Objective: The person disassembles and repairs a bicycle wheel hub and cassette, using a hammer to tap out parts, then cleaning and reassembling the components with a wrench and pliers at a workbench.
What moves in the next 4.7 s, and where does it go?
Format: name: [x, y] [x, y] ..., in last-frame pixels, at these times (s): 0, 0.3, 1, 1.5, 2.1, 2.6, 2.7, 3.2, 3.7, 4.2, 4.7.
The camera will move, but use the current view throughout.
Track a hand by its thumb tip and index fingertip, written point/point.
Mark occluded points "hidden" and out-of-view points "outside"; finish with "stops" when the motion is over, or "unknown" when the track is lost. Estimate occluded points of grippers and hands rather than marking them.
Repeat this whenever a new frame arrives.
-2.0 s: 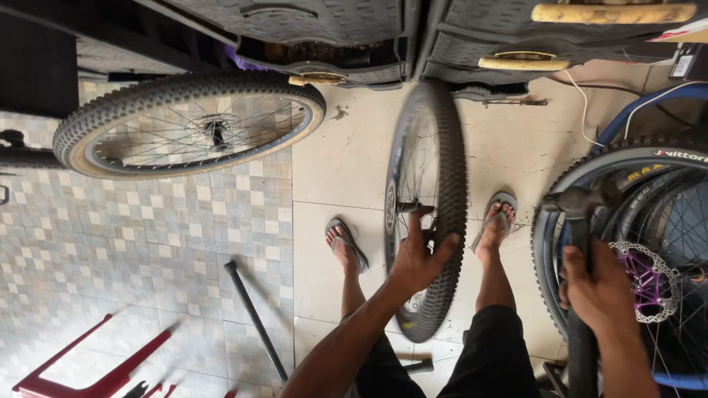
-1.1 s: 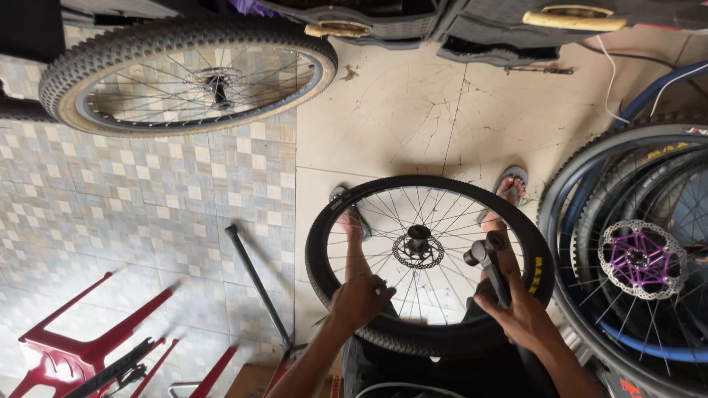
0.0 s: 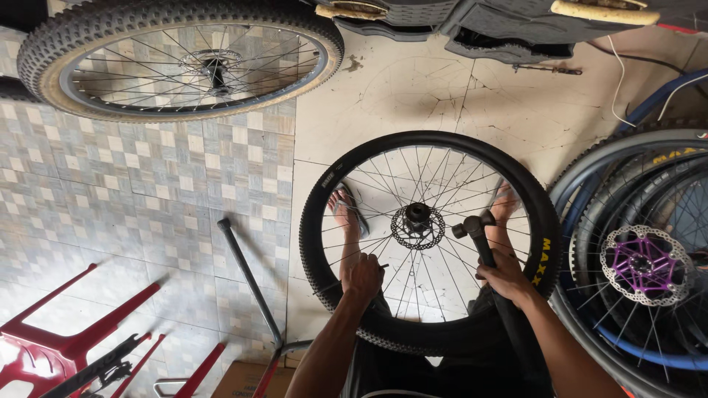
hammer with dark handle: [500, 293] [509, 289] [519, 252] [483, 223] [475, 221] [475, 222] [492, 210] [488, 205] [489, 217] [498, 198] [497, 205]
thin metal punch rod: [382, 266] [384, 242] [428, 193] [425, 199] [428, 200] stops
left hand: [383, 270]/[373, 266] [387, 254]/[380, 242] [433, 196]/[435, 190] [427, 204]/[428, 205] [430, 203]/[430, 206] [431, 200]/[431, 203] [431, 203]/[431, 205] [428, 203]/[428, 209] [434, 200]/[432, 205] [434, 199]/[434, 204] [434, 207]/[433, 209]
right hand: [480, 268]/[481, 270] [487, 266]/[495, 244] [497, 231]/[499, 225] [459, 207]/[466, 199] [455, 202]/[460, 201] [459, 199]/[466, 193] [470, 188]/[479, 176] [465, 182]/[474, 173] [466, 194]/[474, 190] [468, 174]/[476, 180] [471, 187]/[480, 184]

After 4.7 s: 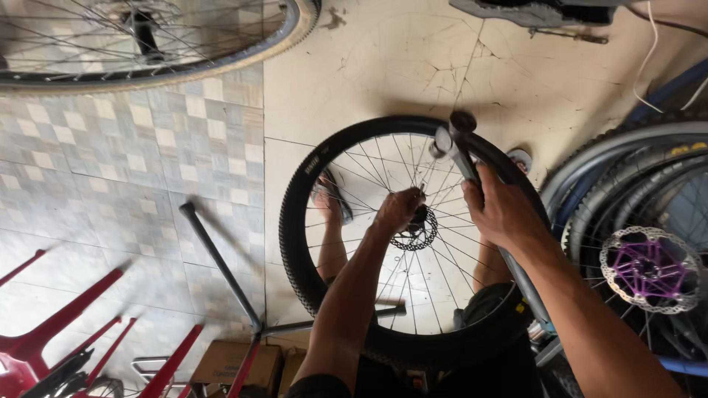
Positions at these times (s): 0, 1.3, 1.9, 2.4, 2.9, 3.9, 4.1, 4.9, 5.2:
black Maxxis bicycle wheel: [415, 239] [409, 240] [410, 237] [413, 244] [403, 205] [344, 105] [318, 72] [466, 71] [466, 71]
hammer with dark handle: [492, 212] [520, 216] [548, 185] [488, 242] [521, 260] outside hidden hidden hidden
thin metal punch rod: [420, 190] [423, 193] [420, 189] [411, 194] [419, 258] hidden hidden [442, 109] [493, 217]
left hand: [423, 201]/[422, 203] [426, 197]/[423, 201] [421, 199]/[417, 202] [415, 196]/[414, 199] [425, 255]/[420, 240] [295, 99]/[310, 75] [250, 44]/[258, 16] [441, 126]/[448, 107] [488, 228]/[497, 219]
right hand: [465, 191]/[475, 186] [490, 181]/[499, 172] [511, 167]/[522, 146] [462, 209]/[468, 203] [495, 221]/[508, 204] [590, 30]/outside outside [495, 197]/[530, 190] [393, 317]/[391, 320]

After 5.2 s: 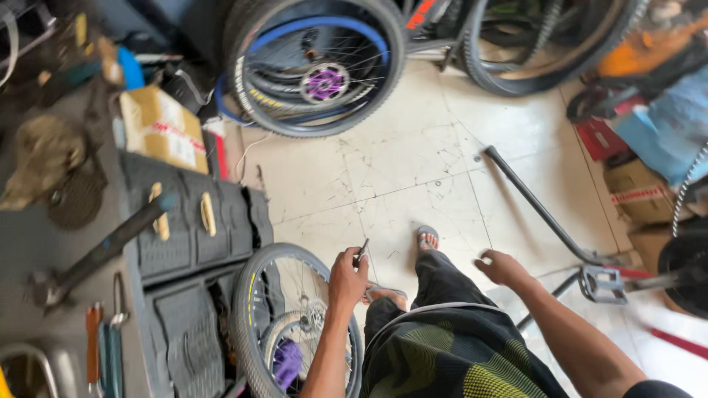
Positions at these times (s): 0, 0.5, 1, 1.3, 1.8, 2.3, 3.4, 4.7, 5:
thin metal punch rod: [358, 256] [418, 147] [434, 122] [441, 144] [450, 160] [421, 144] [384, 115] outside outside
small round hub bearing: [477, 158] [477, 158] [477, 158] [477, 158] [509, 150] [458, 112] [391, 116] hidden [234, 302]
left hand: [365, 258]/[359, 252] [416, 167]/[411, 166] [432, 144]/[425, 146] [437, 167]/[434, 166] [457, 175]/[458, 177] [434, 156]/[426, 150] [383, 119]/[382, 121] outside outside
right hand: [471, 263]/[479, 258] [470, 198]/[475, 199] [504, 161]/[505, 155] [507, 160]/[504, 149] [514, 156]/[503, 148] [457, 114]/[455, 109] [395, 111]/[388, 112] [233, 333]/[226, 337] [237, 303]/[226, 303]

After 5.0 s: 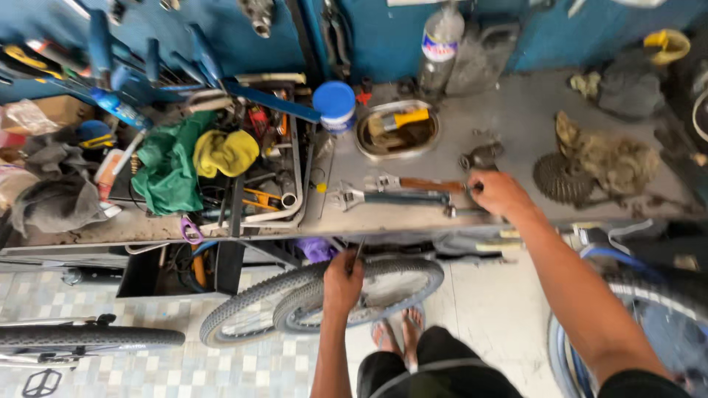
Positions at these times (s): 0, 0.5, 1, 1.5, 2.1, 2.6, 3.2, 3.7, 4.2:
hammer with dark handle: [500, 193] [500, 193] [500, 193] [500, 193] [505, 169] [328, 184] [311, 166] [323, 190] [310, 203]
thin metal punch rod: [354, 259] [434, 198] [512, 118] [499, 113] [492, 118] stops
small round hub bearing: [476, 186] [565, 169] [549, 92] [521, 98] stops
dirty brown rag: [608, 158] [608, 158] [608, 158] [592, 113] [594, 106] stops
cassette sprocket cluster: [562, 177] [562, 177] [562, 177] [562, 177] [546, 134] [508, 130] [545, 155] [524, 142] [524, 142]
hub axle with cone nut: [465, 211] [465, 211] [465, 211] [465, 211] [465, 211] [465, 211] [465, 211] [465, 211] [423, 193]
flat cone wrench with teal handle: [680, 145] [680, 145] [680, 145] [680, 145] [680, 145] [680, 145] [680, 145] [664, 170] hidden
left hand: [359, 258]/[356, 251] [428, 212]/[428, 202] [504, 139]/[497, 126] [490, 122]/[475, 98] [493, 149]/[462, 140] [335, 165]/[310, 151] [318, 170]/[300, 153] [346, 168]/[326, 160] [424, 185]/[410, 206]
right hand: [474, 188]/[472, 180] [553, 179]/[556, 167] [538, 101]/[535, 100] [589, 118]/[586, 101] [551, 117]/[551, 105] [500, 141]/[502, 128] [551, 188]/[556, 178] [644, 184]/[670, 172] [626, 112]/[630, 110]

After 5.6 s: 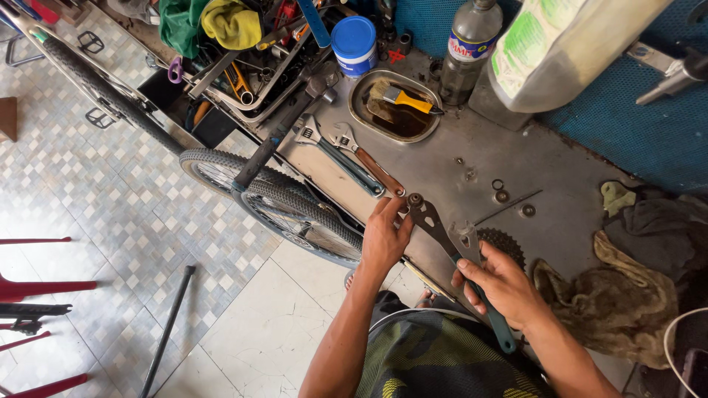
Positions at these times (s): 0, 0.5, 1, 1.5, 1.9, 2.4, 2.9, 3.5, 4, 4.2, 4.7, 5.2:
hub axle with cone nut: [410, 203] [406, 204] [389, 193] [393, 200] [398, 201] [374, 209] [371, 215] [367, 213] [385, 215] [391, 214] stops
flat cone wrench with teal handle: [461, 265] [444, 262] [334, 212] stops
flat cone wrench with teal handle: [473, 248] [463, 245] [475, 239] [441, 242] [421, 250] [384, 252] [375, 262] [372, 262] [380, 263] stops
adjustable wrench with brown handle: [368, 160] [368, 160] [368, 160] [368, 160] [368, 160] [368, 160] [351, 151] [358, 153] [439, 177] [447, 211] [425, 254] [426, 265]
left hand: [413, 216]/[408, 203] [402, 211]/[404, 193] [398, 201]/[391, 192] [394, 210]/[394, 196] [392, 211]/[398, 196] [369, 210]/[381, 199] [365, 216]/[381, 206] [363, 215]/[376, 205] [380, 214]/[393, 206] [385, 215]/[398, 207] [392, 220]/[401, 209] [392, 228]/[401, 207]
right hand: [462, 263]/[454, 255] [454, 259]/[449, 254] [469, 230]/[469, 234] [423, 227]/[419, 219] [410, 223]/[409, 221] [391, 225]/[393, 231] [369, 163]/[374, 140] [376, 170]/[377, 140] [459, 148]/[441, 154] [462, 192]/[450, 190] [418, 237]/[420, 238] [417, 235]/[414, 237]

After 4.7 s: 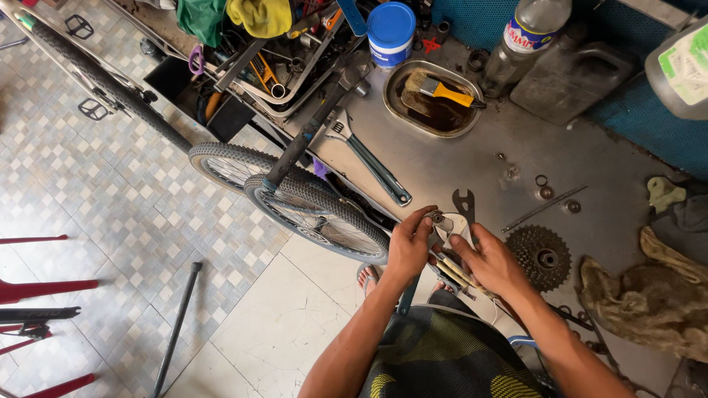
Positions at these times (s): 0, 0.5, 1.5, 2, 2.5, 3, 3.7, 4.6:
hub axle with cone nut: [436, 218] [435, 213] [440, 218] [444, 222] [443, 223] [443, 223] [459, 210] [478, 205]
flat cone wrench with teal handle: [416, 271] [416, 265] [419, 270] [420, 271] [420, 277] [432, 273] [450, 255] [467, 241]
adjustable wrench with brown handle: [476, 260] [480, 271] [475, 276] [471, 283] [479, 285] [494, 275] [518, 258] [535, 243]
left hand: [429, 219]/[437, 208] [428, 227]/[437, 205] [431, 226]/[439, 208] [435, 229]/[443, 214] [436, 232]/[445, 218] [430, 252]/[445, 271] [443, 248]/[452, 285] [460, 237]/[466, 276]
right hand: [455, 238]/[453, 238] [455, 236]/[448, 236] [448, 234]/[444, 237] [452, 241]/[445, 241] [449, 238]/[445, 242] [451, 237]/[448, 240] [466, 225]/[464, 228] [485, 220]/[483, 223]

